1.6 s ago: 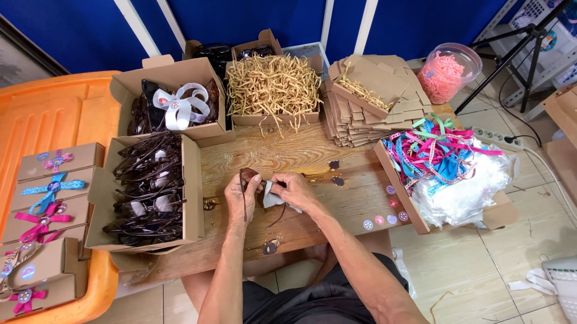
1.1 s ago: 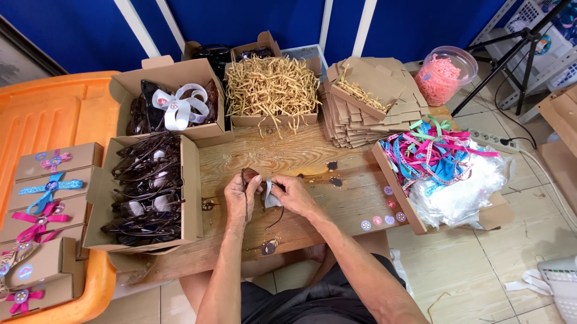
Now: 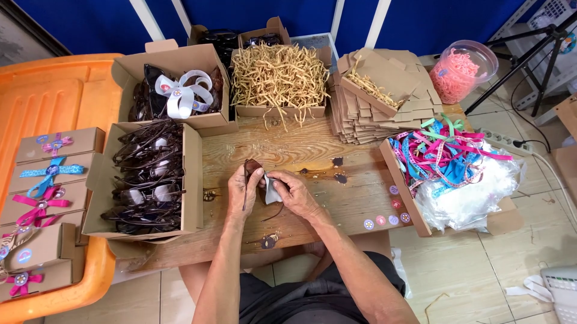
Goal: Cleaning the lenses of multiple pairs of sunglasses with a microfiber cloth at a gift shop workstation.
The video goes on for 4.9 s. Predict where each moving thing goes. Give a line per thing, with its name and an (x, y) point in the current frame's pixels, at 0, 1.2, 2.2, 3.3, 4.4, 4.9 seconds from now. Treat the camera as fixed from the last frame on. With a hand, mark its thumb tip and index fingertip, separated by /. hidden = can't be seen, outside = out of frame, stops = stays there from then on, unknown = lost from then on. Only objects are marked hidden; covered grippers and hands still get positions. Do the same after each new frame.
brown sunglasses: (259, 179) (260, 179) (259, 180) (247, 174) (251, 172) (260, 177)
left hand: (260, 169)/(260, 165) (261, 169)/(261, 171) (262, 169)/(260, 174) (241, 163)/(239, 165) (244, 162)/(243, 166) (263, 166)/(263, 171)
right hand: (275, 181)/(266, 175) (271, 186)/(271, 183) (273, 189)/(270, 186) (270, 194)/(268, 176) (280, 189)/(276, 180) (275, 173)/(276, 186)

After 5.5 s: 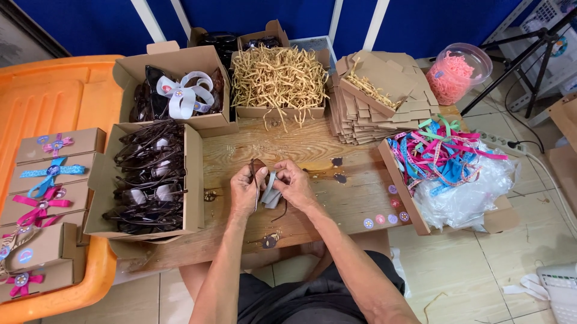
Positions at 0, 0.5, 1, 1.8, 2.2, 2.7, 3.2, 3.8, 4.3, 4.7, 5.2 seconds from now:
left hand: (266, 167)/(265, 175) (262, 166)/(263, 171) (261, 166)/(261, 172) (262, 164)/(262, 173) (256, 163)/(256, 169) (254, 163)/(255, 168) (260, 165)/(260, 171) (260, 165)/(260, 171) (264, 168)/(263, 175) (264, 170)/(262, 177) (260, 167)/(264, 181)
right hand: (272, 184)/(273, 169) (279, 184)/(278, 177) (277, 192)/(277, 182) (266, 186)/(266, 177) (275, 192)/(278, 188) (279, 183)/(278, 184) (276, 181)/(272, 170) (267, 184)/(269, 175) (274, 180)/(269, 177) (272, 187)/(273, 177) (272, 183)/(273, 183)

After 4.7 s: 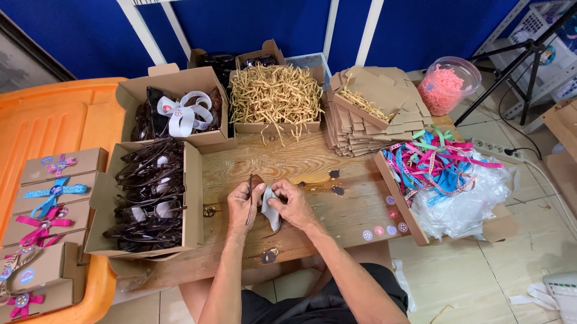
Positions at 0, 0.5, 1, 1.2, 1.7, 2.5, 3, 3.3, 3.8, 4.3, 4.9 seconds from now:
brown sunglasses: (259, 189) (261, 187) (267, 190) (266, 190) (265, 191) (271, 192) stops
light gray microfiber cloth: (270, 207) (271, 204) (274, 212) (273, 211) (275, 212) (273, 220) (275, 222) (273, 222) (273, 219) (275, 216) (277, 215)
right hand: (270, 201)/(270, 190) (270, 196)/(271, 197) (268, 201)/(269, 200) (268, 202)/(270, 201) (272, 201)/(272, 201) (267, 207)/(271, 204) (269, 212)/(267, 210) (269, 210)/(271, 205) (273, 206)/(274, 204) stops

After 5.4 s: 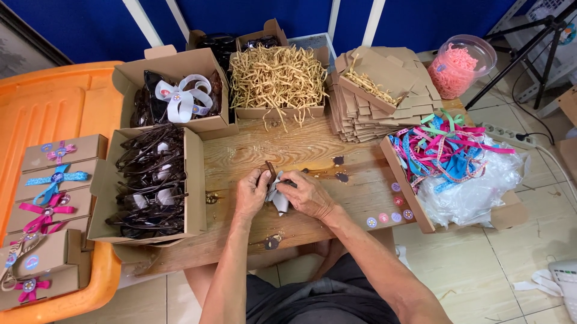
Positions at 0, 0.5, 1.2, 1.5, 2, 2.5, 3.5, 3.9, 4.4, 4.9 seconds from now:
light gray microfiber cloth: (279, 197) (279, 201) (278, 206) (277, 210) (279, 208) (276, 209) (277, 201) (277, 189) (272, 191) (297, 183)
right hand: (282, 189)/(279, 187) (278, 191)/(282, 189) (276, 194)/(281, 194) (274, 201)/(277, 199) (277, 201)/(273, 200) (274, 194)/(281, 196) (281, 188)/(282, 190) (284, 180)/(281, 183) (270, 185)/(272, 179) (303, 175)/(305, 183)

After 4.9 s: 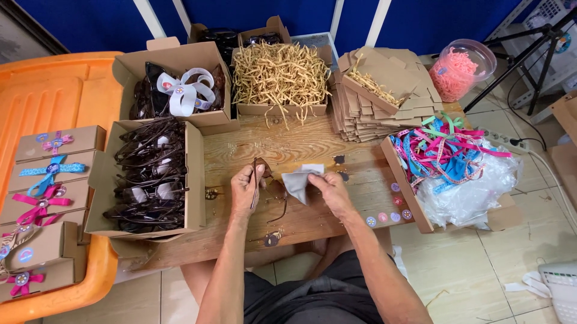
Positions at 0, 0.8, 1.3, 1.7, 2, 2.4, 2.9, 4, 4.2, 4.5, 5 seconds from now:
light gray microfiber cloth: (299, 182) (277, 192) (276, 192) (275, 194) (275, 194) (275, 194) (275, 193) (273, 196) (273, 197) (270, 196) (270, 192)
right hand: (306, 173)/(308, 182) (271, 187)/(272, 173) (278, 182)/(274, 179) (276, 185)/(274, 180) (276, 187)/(274, 180) (276, 186)/(274, 177) (276, 184)/(272, 179) (275, 188)/(270, 180) (276, 189)/(271, 185) (273, 191)/(273, 186) (271, 189)/(273, 181)

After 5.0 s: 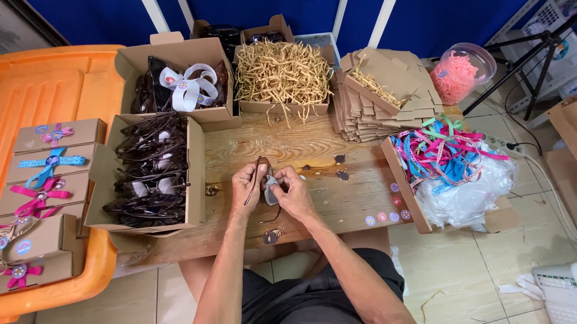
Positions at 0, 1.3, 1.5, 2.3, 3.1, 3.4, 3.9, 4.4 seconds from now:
light gray microfiber cloth: (271, 190) (274, 194) (276, 190) (271, 201) (268, 197) (276, 200) (272, 197) (269, 198)
right hand: (272, 187)/(275, 179) (275, 187)/(271, 184) (276, 188)/(275, 186) (275, 194)/(276, 199) (269, 201)/(274, 189) (278, 194)/(279, 189) (269, 197)/(277, 190) (264, 200)/(269, 187)

